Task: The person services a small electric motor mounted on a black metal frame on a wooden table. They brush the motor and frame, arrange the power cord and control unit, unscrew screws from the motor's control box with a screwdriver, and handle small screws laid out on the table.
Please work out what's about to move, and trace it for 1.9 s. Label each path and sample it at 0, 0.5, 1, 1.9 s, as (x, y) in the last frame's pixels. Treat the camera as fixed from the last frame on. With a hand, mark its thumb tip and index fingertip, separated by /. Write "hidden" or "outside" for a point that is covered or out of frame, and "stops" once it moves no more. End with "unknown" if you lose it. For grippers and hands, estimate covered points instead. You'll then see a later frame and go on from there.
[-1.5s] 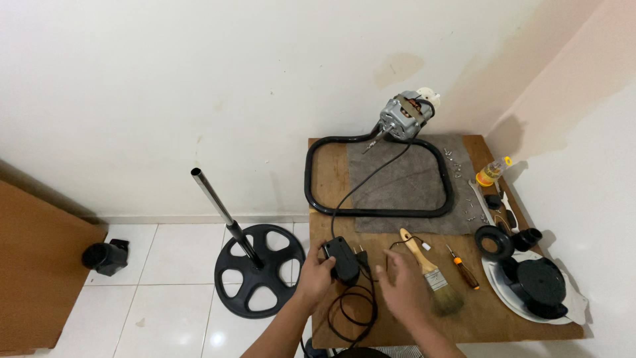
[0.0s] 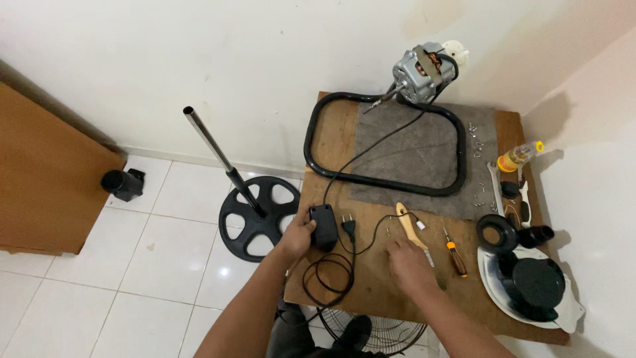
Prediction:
small screw: (389, 233) (355, 221) (343, 204) (345, 203)
left hand: (318, 218)/(318, 199) (319, 215)/(322, 198) (326, 211)/(332, 194) (327, 211)/(334, 196)
right hand: (394, 260)/(390, 251) (352, 225)/(354, 220) (344, 207)/(346, 202) (345, 203)/(350, 196)

